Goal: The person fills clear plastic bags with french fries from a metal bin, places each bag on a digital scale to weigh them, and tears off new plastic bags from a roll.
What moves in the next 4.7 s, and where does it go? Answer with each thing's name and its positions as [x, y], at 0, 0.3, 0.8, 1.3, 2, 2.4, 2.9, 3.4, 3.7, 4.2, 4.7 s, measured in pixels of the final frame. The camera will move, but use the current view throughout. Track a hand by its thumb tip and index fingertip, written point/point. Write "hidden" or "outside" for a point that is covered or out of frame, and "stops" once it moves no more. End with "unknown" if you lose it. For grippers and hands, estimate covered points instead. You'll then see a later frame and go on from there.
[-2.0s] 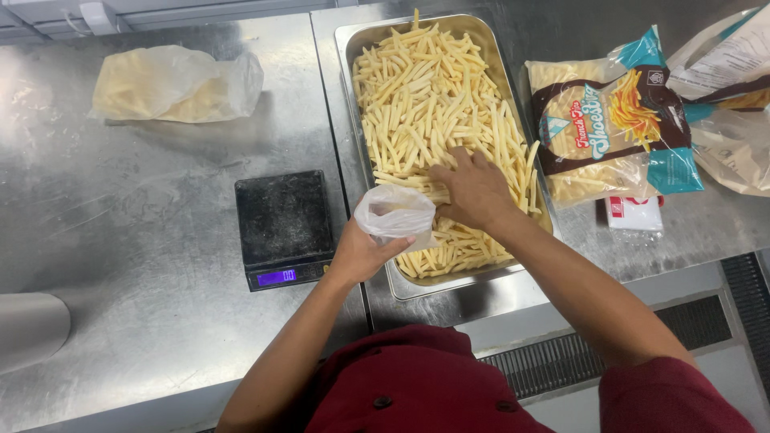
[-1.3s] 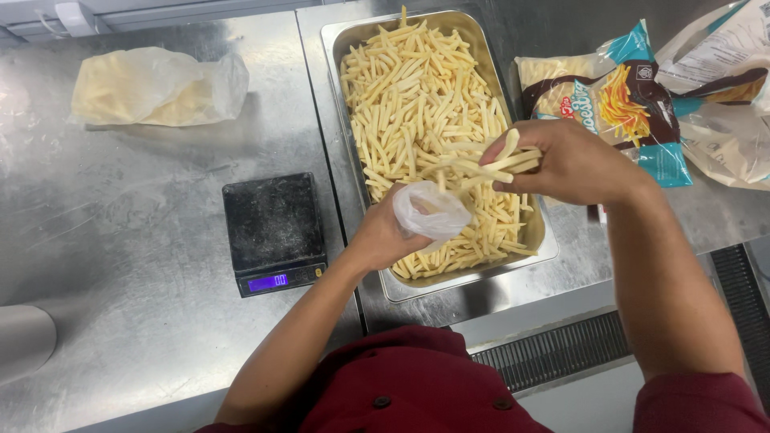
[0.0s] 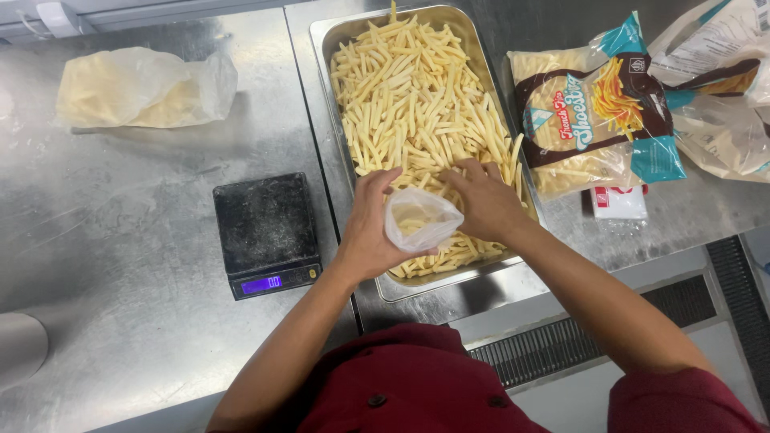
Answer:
clear plastic bag: [421, 221] [405, 228] [430, 219] [438, 212] [445, 216] [444, 218] [449, 222] [422, 208] [423, 214] [429, 216] [448, 207]
handful of french fries: hidden hidden [487, 161] [458, 214] [460, 183] [457, 192] [459, 213] hidden hidden hidden hidden
handful of french fries: hidden hidden hidden hidden hidden hidden hidden hidden hidden [478, 179] [490, 167]
left hand: [436, 254]/[402, 171] [394, 256]/[393, 231] [425, 242]/[420, 229] [441, 241]/[447, 227] [442, 243]/[440, 233] [442, 245]/[444, 234] [444, 247]/[444, 237] [416, 246]/[415, 235] [416, 243]/[410, 225] [417, 245]/[417, 234] [441, 229]/[438, 213]
right hand: [442, 225]/[440, 177] [444, 218]/[442, 179] [485, 176]/[486, 155] [456, 232]/[453, 214] [461, 189]/[452, 180] [451, 193]/[444, 187] [465, 236]/[452, 206] [449, 237]/[450, 176] [451, 234]/[444, 185] [480, 191]/[477, 173] [483, 183]/[490, 170]

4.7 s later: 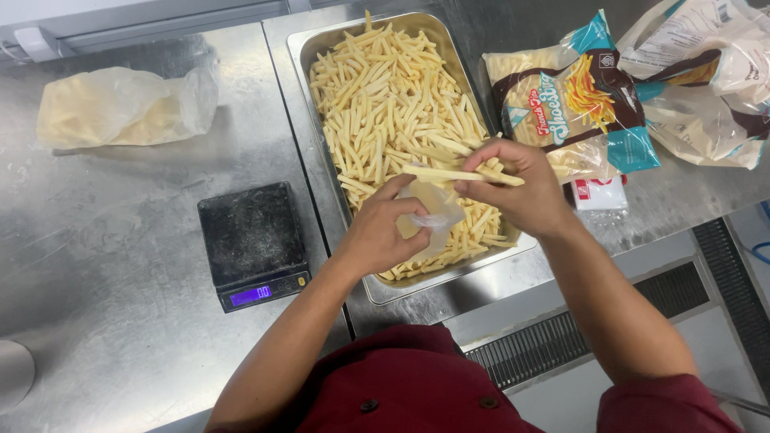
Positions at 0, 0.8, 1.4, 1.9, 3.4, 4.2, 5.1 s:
clear plastic bag: [430, 213] [428, 217] [410, 204] [416, 214] [423, 213] [404, 187] [435, 190]
handful of french fries: [467, 172] [464, 197] [447, 176] hidden hidden hidden hidden
left hand: [425, 234]/[421, 219] [423, 236]/[419, 226] [404, 242]/[406, 236] [402, 240]/[404, 234] [422, 251]/[422, 240] [393, 208]/[388, 198] [427, 226]/[424, 219]
right hand: [461, 188]/[467, 175] [471, 210]/[465, 194] [461, 163]/[456, 156] [468, 191]/[457, 173] [438, 232]/[427, 192] [461, 199]/[473, 192] [479, 198]/[475, 179]

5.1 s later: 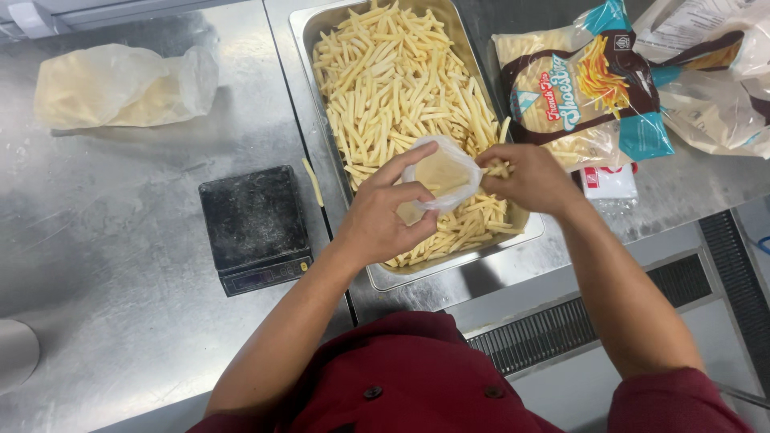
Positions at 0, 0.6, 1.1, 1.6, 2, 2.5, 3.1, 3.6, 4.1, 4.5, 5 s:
clear plastic bag: [440, 178] [438, 182] [433, 178] [349, 179] [213, 226] [214, 230] [204, 217] [216, 217] [312, 160] [404, 168] [413, 182]
handful of french fries: [494, 171] [464, 162] [458, 169] hidden hidden hidden hidden hidden hidden hidden hidden
single french fry: [313, 182] [313, 182] [313, 182] [302, 187] [295, 191] [288, 194] hidden hidden hidden hidden hidden
few french fries: hidden hidden hidden hidden hidden hidden hidden hidden hidden [484, 180] [435, 157]
left hand: [431, 215]/[429, 208] [431, 217]/[431, 208] [432, 219]/[430, 205] [341, 233]/[337, 216] [221, 237]/[220, 228] [156, 221]/[147, 222] [114, 232]/[100, 231] [174, 216]/[163, 200] [301, 204]/[301, 195] [389, 195]/[392, 187] [421, 213]/[419, 203]
right hand: [484, 187]/[481, 167] [471, 145]/[460, 139] [456, 187]/[449, 163] [429, 130]/[426, 116] [305, 191]/[290, 173] [282, 179]/[276, 164] [434, 173]/[434, 159] [385, 250]/[379, 202] [397, 241]/[387, 211] [462, 189]/[466, 180] [414, 154]/[417, 140]

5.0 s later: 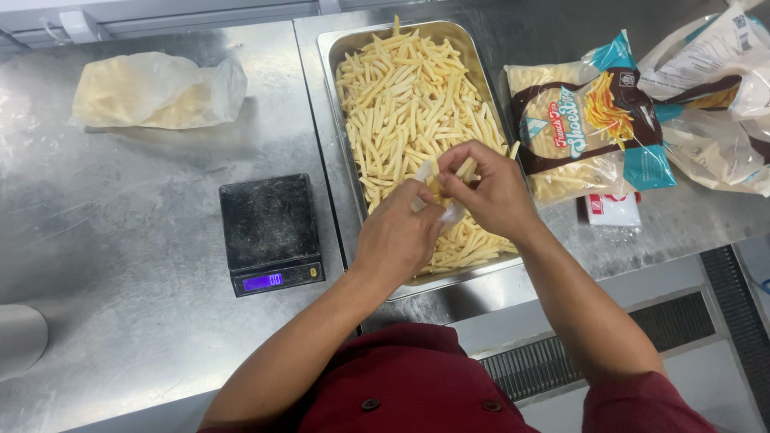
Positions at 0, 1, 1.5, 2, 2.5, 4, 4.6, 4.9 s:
clear plastic bag: [438, 195] [295, 192] [251, 204] [246, 212] [255, 207] [297, 212] [244, 207] [244, 207]
left hand: [444, 225]/[443, 215] [269, 193]/[265, 184] [223, 218]/[187, 219] [184, 237]/[141, 225] [227, 219]/[198, 198] [276, 204]/[272, 200] [155, 222]/[116, 198] [158, 229]/[136, 206]
right hand: [441, 167]/[446, 154] [467, 266]/[480, 217] [477, 251]/[481, 228] [483, 260]/[478, 234] [486, 244]/[495, 232] [488, 185]/[486, 172] [454, 236]/[467, 215] [462, 236]/[470, 220]

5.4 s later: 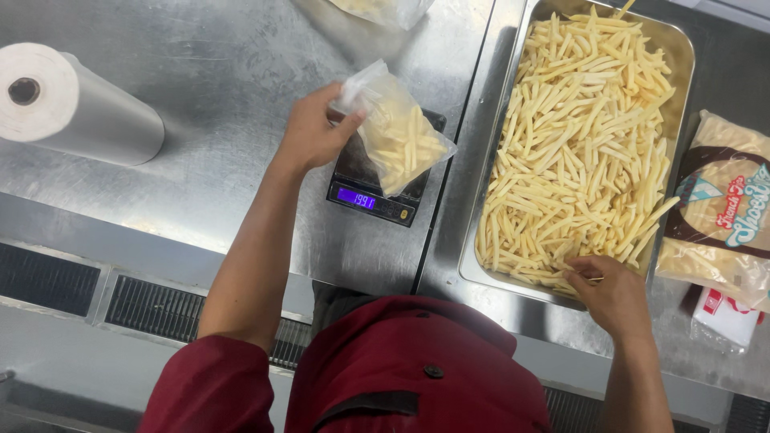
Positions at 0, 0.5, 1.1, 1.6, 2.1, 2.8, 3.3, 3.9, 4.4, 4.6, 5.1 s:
clear plastic bag: [395, 130] outside [303, 92] outside outside outside stops
clear plastic bag: hidden hidden hidden hidden hidden hidden [266, 84] [285, 80] [252, 105] [267, 117] [284, 126]
white roll of plastic bags: [75, 106] [75, 106] [75, 106] [75, 106] [137, 126] [157, 90] [145, 124] [149, 124] [151, 145] [165, 168] [169, 164]
left hand: [356, 112]/[350, 71] outside [278, 56]/[282, 45] [287, 62]/[252, 46] [210, 169]/[140, 124] [233, 138]/[183, 98] [183, 128]/[170, 120] [209, 155]/[161, 47] [188, 137]/[163, 69] [202, 132]/[191, 102] [191, 100]/[197, 101]
right hand: [565, 273]/[574, 264] [574, 270]/[595, 258] [295, 87]/[290, 11] outside outside [237, 89]/[234, 79] [307, 71]/[305, 58] [342, 41]/[343, 35] [225, 101]/[234, 97] [249, 107]/[257, 106] [265, 110]/[273, 114]

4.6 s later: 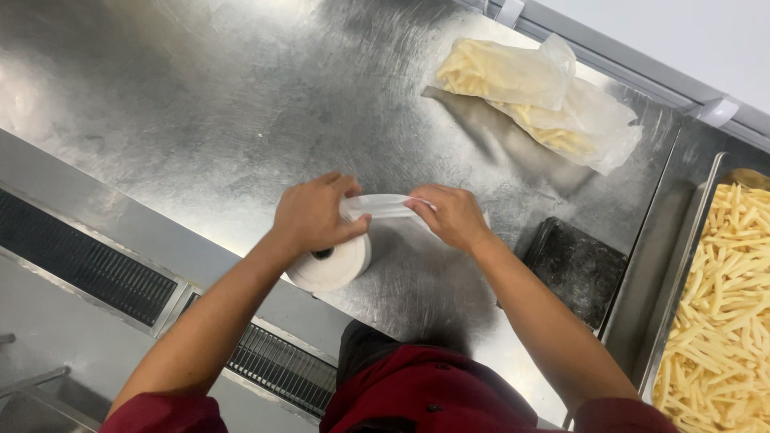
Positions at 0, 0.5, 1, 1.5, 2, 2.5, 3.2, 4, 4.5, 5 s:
clear plastic bag: [419, 221] [424, 229] [433, 238] [484, 265] [530, 284] [578, 359] [730, 328] [734, 353] outside [740, 382]
white roll of plastic bags: [328, 251] [333, 250] [327, 245] [314, 216] stops
left hand: [370, 226]/[362, 194] [372, 198]/[372, 197] [365, 190]/[361, 189] [433, 216]/[416, 147] [546, 275]/[529, 279] [651, 349]/[639, 347] [724, 357]/[718, 352] [717, 359]/[737, 350] [731, 402]/outside [699, 395]/[756, 351]
right hand: [407, 209]/[411, 208] [413, 211]/[415, 215] [450, 232]/[455, 243] [515, 237]/[523, 250] [609, 301]/[568, 256] [608, 344]/[581, 328] [702, 381]/[719, 402] [690, 383]/[686, 368] outside/[746, 343] [729, 389]/[730, 377]

